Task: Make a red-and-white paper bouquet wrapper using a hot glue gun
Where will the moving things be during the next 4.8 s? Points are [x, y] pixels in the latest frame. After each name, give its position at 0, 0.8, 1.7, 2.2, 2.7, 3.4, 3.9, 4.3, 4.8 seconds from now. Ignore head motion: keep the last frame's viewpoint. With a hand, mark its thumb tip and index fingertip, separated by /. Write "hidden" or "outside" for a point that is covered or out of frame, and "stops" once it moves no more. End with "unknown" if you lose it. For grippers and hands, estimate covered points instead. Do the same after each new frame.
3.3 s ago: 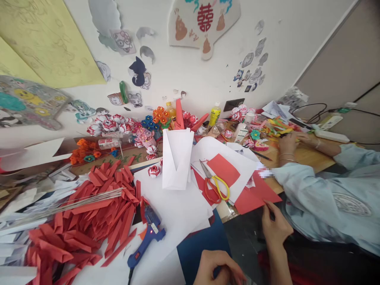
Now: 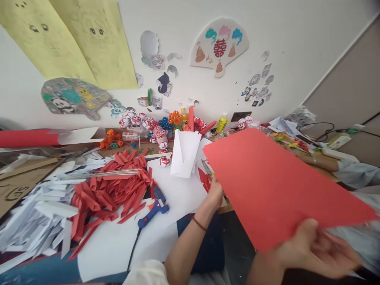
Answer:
red paper sheet with folds: [276, 186] [233, 201] [232, 153] [195, 129] [177, 177] [200, 161] [222, 157] [221, 160] [212, 168]
plain red paper sheet: hidden [208, 186] [220, 175] [224, 171] [229, 173] stops
left hand: [230, 170]/[234, 174] [223, 198]/[226, 203] [209, 147]/[209, 152] [176, 132]/[180, 133] [147, 175]/[150, 175] [162, 185]/[173, 178] [182, 182]/[190, 173] [201, 183]/[199, 166] [201, 183]/[193, 164]
right hand: [297, 208]/[313, 214] [255, 218]/[265, 225] [244, 182]/[253, 181] [238, 188]/[250, 183] [206, 189]/[206, 177] [212, 179]/[216, 175] [224, 183]/[228, 178] [225, 185]/[229, 179] [222, 184]/[230, 174]

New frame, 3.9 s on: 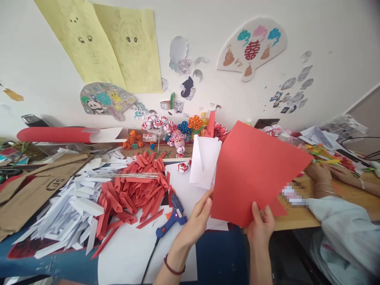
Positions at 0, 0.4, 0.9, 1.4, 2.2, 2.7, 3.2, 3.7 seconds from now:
red paper sheet with folds: [252, 173] [251, 176] [240, 182] [240, 185] [234, 183] [226, 183] [227, 179] [226, 183]
left hand: [211, 199]/[216, 187] [235, 204]/[229, 181] [231, 202]/[220, 177] [215, 187]/[220, 188] [216, 182]/[219, 175] [217, 178]/[216, 177] [215, 176]/[214, 171] [212, 168]/[211, 167]
right hand: [253, 202]/[257, 196] [255, 204]/[258, 197] [252, 203]/[259, 192] [251, 207]/[257, 196] [246, 206]/[252, 195] [251, 207]/[251, 196] unknown

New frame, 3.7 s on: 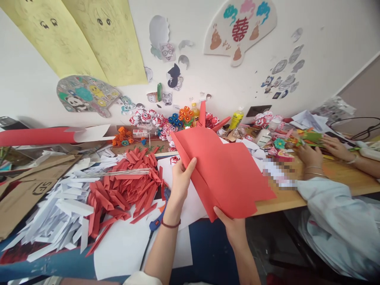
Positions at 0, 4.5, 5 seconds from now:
right hand: [216, 206]/[230, 189] [234, 211]/[233, 205] [234, 211]/[234, 204]

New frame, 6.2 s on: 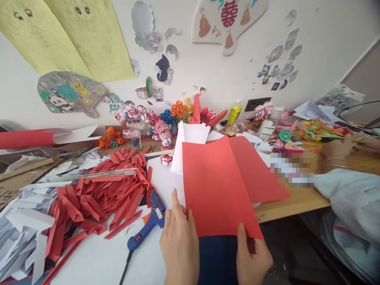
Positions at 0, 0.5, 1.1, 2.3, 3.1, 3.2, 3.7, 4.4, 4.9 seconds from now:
red paper sheet with folds: [215, 188] [216, 187] [220, 191] [222, 187] [220, 184] [220, 184] [220, 184] [222, 185] [225, 186]
left hand: [185, 209]/[176, 190] [200, 217]/[198, 191] [199, 213]/[204, 192] [210, 210]/[221, 193] [220, 210]/[223, 195] [220, 209]/[223, 196] [218, 209]/[222, 196] [218, 186]/[216, 173] [215, 167]/[212, 158]
right hand: [240, 226]/[241, 221] [231, 225]/[239, 209] [232, 227]/[238, 210] [229, 231]/[224, 210] [227, 229]/[224, 208] [228, 230]/[224, 208] stops

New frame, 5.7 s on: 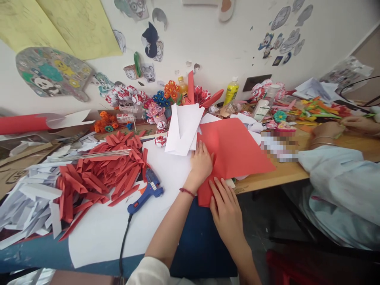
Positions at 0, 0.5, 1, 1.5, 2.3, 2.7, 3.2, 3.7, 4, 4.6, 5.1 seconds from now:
red paper sheet with folds: [211, 166] [209, 164] [209, 163] [209, 158] [209, 161] [209, 157] [209, 159] [210, 162] [211, 164] stops
folded white paper wrapper: [183, 128] [182, 130] [169, 129] stops
left hand: [212, 153]/[204, 143] [207, 161]/[210, 152] [200, 159]/[204, 156] [225, 177]/[226, 163] [233, 156]/[227, 145] [235, 148]/[228, 139] [231, 164]/[231, 154] [210, 170]/[207, 158] [209, 157]/[202, 148] [206, 141]/[198, 135] [207, 147]/[197, 139]

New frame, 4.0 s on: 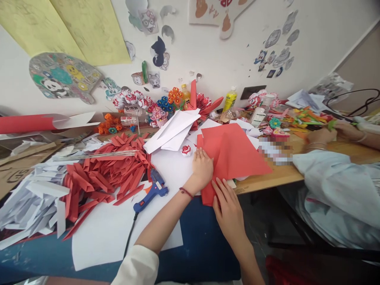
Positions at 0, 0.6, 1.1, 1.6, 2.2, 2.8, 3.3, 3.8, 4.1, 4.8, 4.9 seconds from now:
left hand: [212, 158]/[204, 150] [208, 144]/[200, 138] [209, 149]/[200, 141] [211, 165]/[202, 155] [208, 188]/[203, 174] [206, 218]/[208, 199] [206, 231]/[211, 211] [238, 185]/[231, 173] [241, 182]/[231, 165] [243, 162]/[230, 156] [243, 160]/[230, 155]

